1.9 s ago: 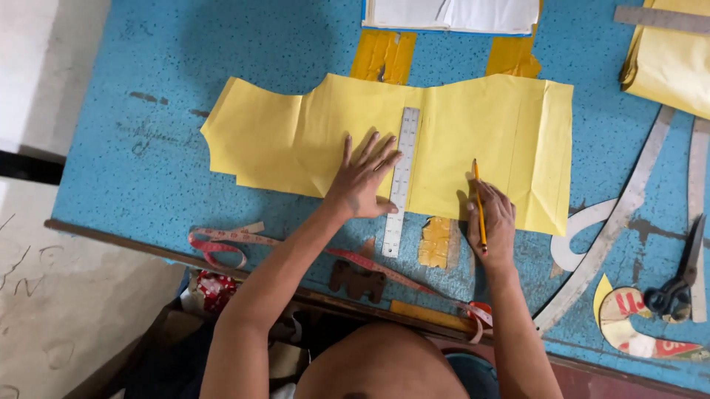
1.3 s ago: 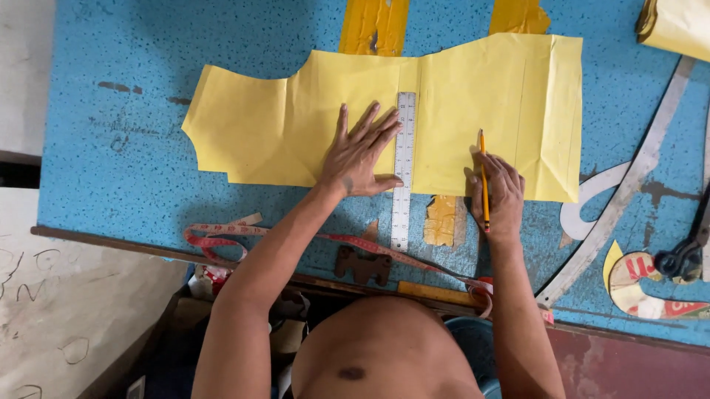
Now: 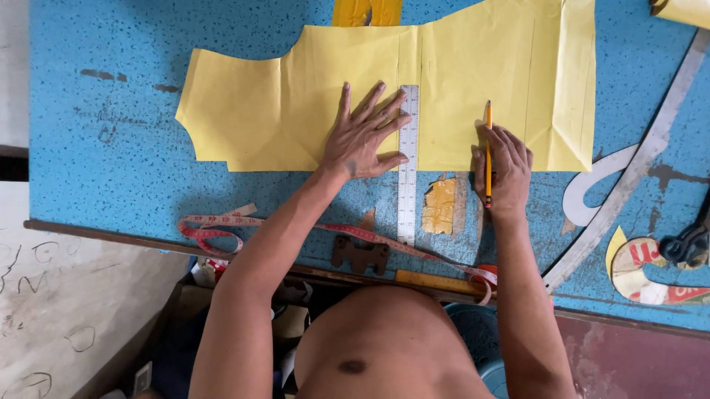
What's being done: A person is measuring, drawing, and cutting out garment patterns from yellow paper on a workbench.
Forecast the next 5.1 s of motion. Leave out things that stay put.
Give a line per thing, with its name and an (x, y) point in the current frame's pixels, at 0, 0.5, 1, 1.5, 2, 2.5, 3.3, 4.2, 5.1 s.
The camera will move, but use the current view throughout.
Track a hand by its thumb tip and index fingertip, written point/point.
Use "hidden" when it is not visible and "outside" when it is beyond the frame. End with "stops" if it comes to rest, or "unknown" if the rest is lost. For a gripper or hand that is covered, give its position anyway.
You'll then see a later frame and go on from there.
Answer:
yellow paper garment pattern: (390, 98) (390, 98) (390, 98) (390, 98) (390, 98) (378, 108) (384, 100) stops
short straight metal ruler: (408, 164) (408, 168) (409, 164) (409, 165) (408, 164) (397, 159) (418, 133) (479, 174) (504, 164)
orange pencil: (488, 154) (488, 154) (488, 154) (491, 121) (473, 89) (465, 167) (449, 133) (519, 203) (550, 228)
left hand: (408, 159)/(411, 112) (408, 165)/(411, 110) (409, 158)/(412, 108) (411, 161)/(413, 109) (407, 158)/(411, 108) (393, 144)/(397, 97) (414, 123)/(408, 74) (481, 159)/(486, 112) (512, 163)/(506, 104)
right hand: (474, 150)/(482, 127) (474, 149)/(481, 127) (473, 149)/(482, 127) (468, 116)/(462, 103) (443, 83)/(435, 83) (451, 155)/(447, 141) (442, 124)/(433, 108) (512, 198)/(517, 171) (514, 230)/(540, 197)

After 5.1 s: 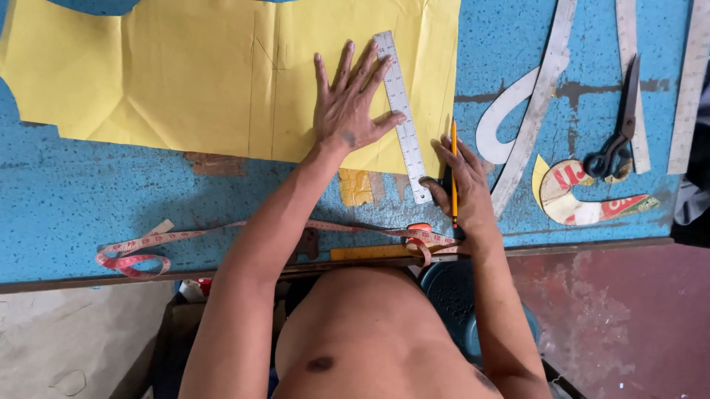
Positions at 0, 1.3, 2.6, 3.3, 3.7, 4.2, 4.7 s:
yellow paper garment pattern: (246, 80) (246, 80) (257, 82) (285, 78) (244, 82) (239, 86) (239, 86)
short straight metal ruler: (403, 117) (410, 133) stops
orange pencil: (454, 174) (467, 189) (462, 194) (463, 194) (461, 190) (465, 193) (468, 189)
left hand: (406, 115)/(388, 54) (407, 124)/(396, 69) (72, 97)/(49, 77) (231, 141)/(239, 112) (133, 67)/(17, 70) (416, 139)/(393, 84) (412, 135)/(391, 80)
right hand: (423, 184)/(436, 144) (436, 200)/(453, 161) (430, 207)/(444, 163) (431, 206)/(444, 163) (424, 202)/(443, 162) (429, 204)/(451, 164) (435, 200)/(454, 163)

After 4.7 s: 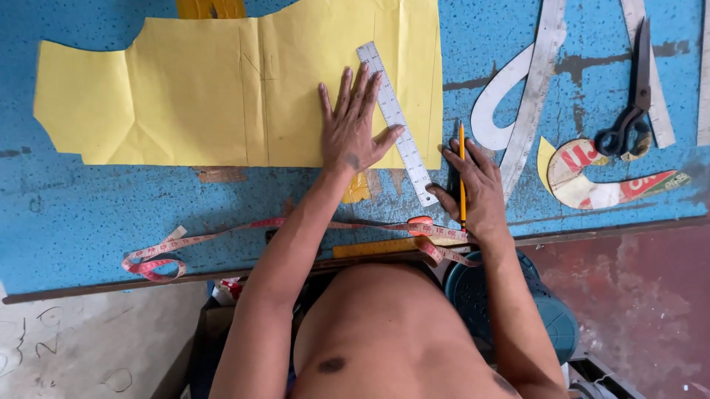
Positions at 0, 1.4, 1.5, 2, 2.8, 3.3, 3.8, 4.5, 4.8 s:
short straight metal ruler: (397, 124) (395, 125) (396, 126) (391, 124) (303, 90) (313, 75) stops
orange pencil: (461, 175) (405, 90) (401, 84) (485, 188) (409, 88) (421, 53) (421, 53) (411, 48) (324, 53)
left hand: (402, 125)/(377, 73) (404, 127)/(376, 73) (404, 127)/(376, 73) (400, 126)/(374, 74) (302, 90)/(249, 90) (292, 88)/(265, 90) (293, 88)/(264, 87) (291, 87)/(261, 89) (286, 86)/(259, 90)
right hand: (429, 189)/(445, 150) (393, 94)/(390, 64) (390, 87)/(384, 61) (460, 184)/(446, 170) (383, 108)/(389, 90) (395, 63)/(396, 53) (397, 64)/(396, 52) (387, 59)/(383, 38) (308, 57)/(287, 50)

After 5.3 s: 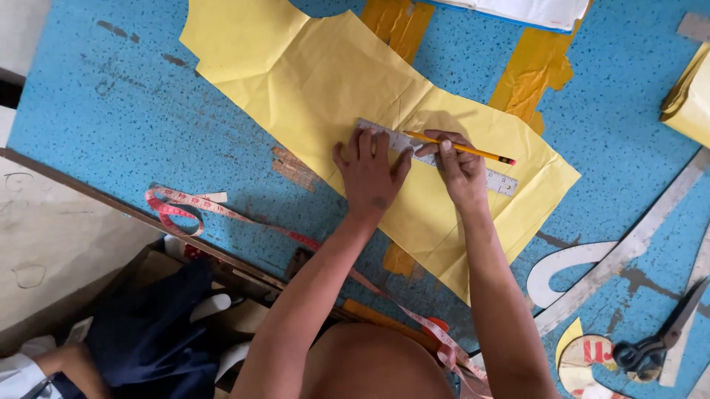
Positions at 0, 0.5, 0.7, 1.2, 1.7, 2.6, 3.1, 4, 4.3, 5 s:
short straight metal ruler: (436, 156) (438, 157) (435, 160) (409, 170) (361, 187) stops
orange pencil: (460, 147) (455, 146) (494, 161) (570, 298) (544, 289) (510, 321) (514, 316) stops
white French curve: (557, 260) (557, 260) (557, 260) (557, 260) (557, 251) (495, 212) (496, 227) (486, 226) stops
left hand: (411, 149)/(384, 137) (412, 151)/(385, 141) (409, 154)/(383, 142) (389, 161)/(385, 135) (400, 198)/(403, 169) (466, 243)/(495, 223) (480, 263)/(506, 222) (479, 266)/(491, 217) (475, 266)/(493, 213) (476, 266)/(499, 212)
right hand: (445, 139)/(427, 130) (437, 141)/(422, 135) (478, 155)/(466, 151) (554, 284)/(571, 274) (515, 284)/(544, 288) (503, 320)/(513, 284) (505, 305)/(512, 281) (508, 300)/(507, 278) (510, 301)/(507, 275) (513, 303)/(507, 281)

